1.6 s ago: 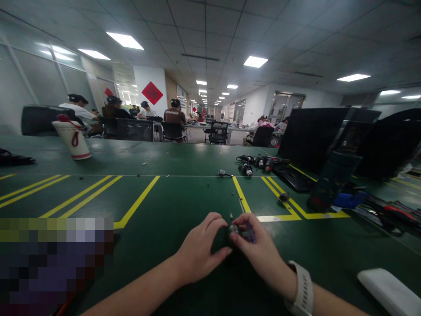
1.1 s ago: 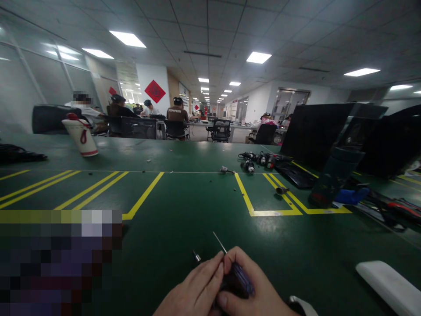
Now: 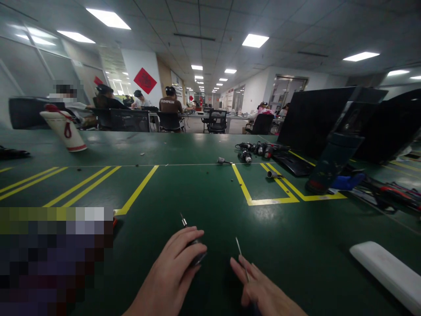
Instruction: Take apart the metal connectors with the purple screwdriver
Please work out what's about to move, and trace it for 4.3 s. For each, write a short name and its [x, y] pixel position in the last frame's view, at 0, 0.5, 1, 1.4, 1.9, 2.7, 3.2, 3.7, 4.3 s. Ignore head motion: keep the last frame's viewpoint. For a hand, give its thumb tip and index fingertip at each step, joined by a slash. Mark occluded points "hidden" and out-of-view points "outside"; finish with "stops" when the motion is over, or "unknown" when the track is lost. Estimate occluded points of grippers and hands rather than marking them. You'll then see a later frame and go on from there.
purple screwdriver: [247, 279] [224, 251] [229, 250] [273, 224] [265, 231] [263, 275] [223, 284] [221, 288] [220, 291]
cylindrical metal connector: [194, 245] [207, 242] [187, 236] [192, 243] [195, 249] [200, 252] [200, 261] [201, 263] [202, 267]
left hand: [192, 260]/[206, 249] [204, 287]/[226, 281] [187, 244]/[197, 229] [193, 251]/[199, 228] [195, 260]/[201, 238] [203, 259]/[204, 236] [202, 263]/[207, 254] [203, 262]/[208, 252] [203, 264]/[210, 256]
right hand: outside/[235, 310] [219, 285]/[209, 237] [221, 265]/[216, 253] [250, 219]/[256, 250] [243, 228]/[252, 257] [243, 277]/[230, 282] outside/[224, 313] outside outside

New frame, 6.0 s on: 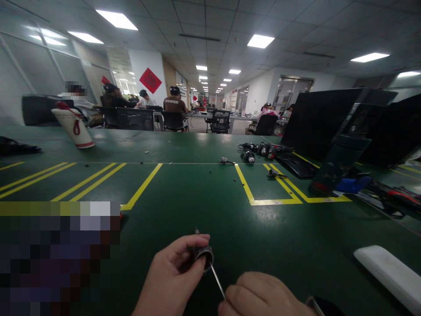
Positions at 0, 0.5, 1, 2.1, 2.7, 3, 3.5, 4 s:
purple screwdriver: hidden hidden hidden hidden [264, 305] [259, 314] [258, 304] [262, 286]
cylindrical metal connector: [204, 255] [202, 255] [201, 253] [200, 247] [200, 248] [200, 250] [201, 253] [209, 274]
left hand: [207, 256]/[208, 245] [207, 256]/[208, 245] [206, 251]/[207, 241] [205, 247]/[205, 232] [202, 246]/[202, 238] [204, 246]/[203, 239] [204, 250]/[204, 243] [215, 283]/[214, 272]

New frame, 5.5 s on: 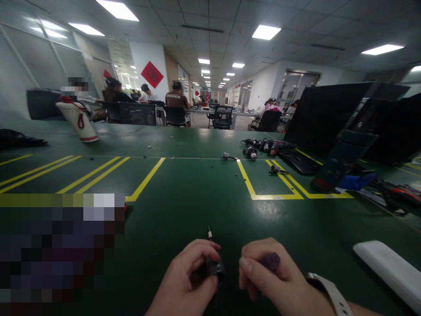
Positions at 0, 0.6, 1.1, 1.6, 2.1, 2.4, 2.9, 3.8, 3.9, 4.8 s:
purple screwdriver: [268, 262] [260, 270] [262, 248] [244, 286] [223, 268] [223, 268] [223, 272] [263, 283] [256, 261] [255, 234]
cylindrical metal connector: [214, 265] [208, 250] [198, 230] [203, 240] [203, 244] [204, 246] [204, 248] [196, 230] [190, 223] [200, 227]
left hand: [217, 276]/[221, 269] [209, 250]/[211, 238] [201, 231]/[202, 215] [207, 241]/[209, 225] [206, 240]/[211, 229] [208, 241]/[212, 229] [206, 245]/[212, 232] [200, 231]/[202, 218] [196, 225]/[197, 211] [203, 230]/[203, 216]
right hand: [244, 261]/[245, 287] [233, 267]/[235, 291] [247, 238]/[238, 259] [236, 287]/[220, 283] [230, 303]/[219, 295] [229, 300]/[219, 294] [230, 304]/[220, 297] [237, 274]/[229, 291] [235, 252]/[231, 275] [243, 224]/[236, 245]

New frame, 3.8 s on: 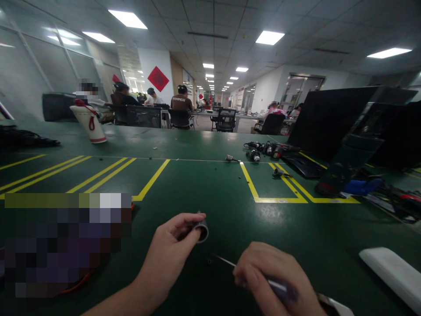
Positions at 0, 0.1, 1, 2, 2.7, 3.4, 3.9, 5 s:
purple screwdriver: [266, 282] [260, 261] [259, 235] [254, 290] [229, 272] [290, 173] [275, 167] [269, 170]
cylindrical metal connector: [201, 230] [195, 223] [205, 227] [208, 241] [206, 240] [195, 189] [193, 189] hidden
cylindrical metal connector: [278, 172] [278, 172] [278, 172] [278, 172] [278, 172] [278, 172] hidden [253, 171]
left hand: [204, 231]/[206, 218] [201, 225]/[202, 211] [207, 230]/[208, 216] [210, 238]/[217, 225] [206, 236]/[214, 226] [194, 191]/[196, 184] [195, 193]/[197, 181] [244, 197]/[236, 185]
right hand: [242, 272]/[234, 288] [239, 251]/[235, 274] [246, 224]/[240, 246] [237, 282]/[223, 279] [243, 296]/[228, 298] [286, 173]/[285, 170] [273, 170]/[271, 164] [254, 180]/[259, 171]

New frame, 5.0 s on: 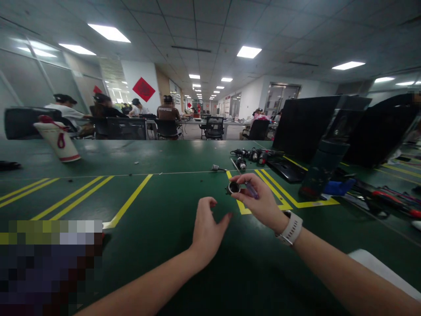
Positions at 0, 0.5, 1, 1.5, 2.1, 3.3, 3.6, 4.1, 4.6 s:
purple screwdriver: [249, 186] [222, 266] [241, 207] [220, 196] [223, 262] [241, 239] [242, 254] [226, 313] outside
cylindrical metal connector: [234, 187] [199, 270] [202, 282] [192, 274] [180, 250] [181, 255] stops
left hand: [228, 214]/[219, 202] [201, 275]/[213, 245] [186, 277]/[206, 273] [179, 269]/[199, 267] [184, 248]/[188, 229] [188, 270]/[193, 237] [188, 260]/[193, 234] [190, 260]/[196, 236] [190, 262]/[196, 237]
right hand: [234, 197]/[239, 187] [202, 291]/[202, 273] [233, 206]/[229, 201] [215, 200]/[213, 196] [214, 267]/[208, 264] [233, 232]/[229, 243] [231, 252]/[224, 257] [214, 313]/[198, 306] outside/[198, 310]

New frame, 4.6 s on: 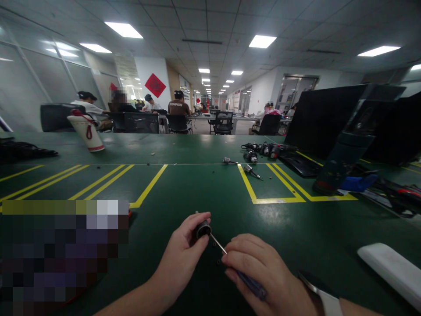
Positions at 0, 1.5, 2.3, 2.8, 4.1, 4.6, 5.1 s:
purple screwdriver: [243, 276] [241, 288] [242, 290] [259, 280] [255, 246] [249, 266] [249, 274]
cylindrical metal connector: [203, 230] [204, 234] [205, 235] [204, 233] [207, 230] [208, 234] [208, 237]
right hand: [233, 275]/[219, 268] [229, 278]/[219, 274] [228, 278]/[218, 277] [240, 269]/[232, 276] [242, 244]/[233, 244] [238, 264]/[224, 256] [236, 268]/[224, 262]

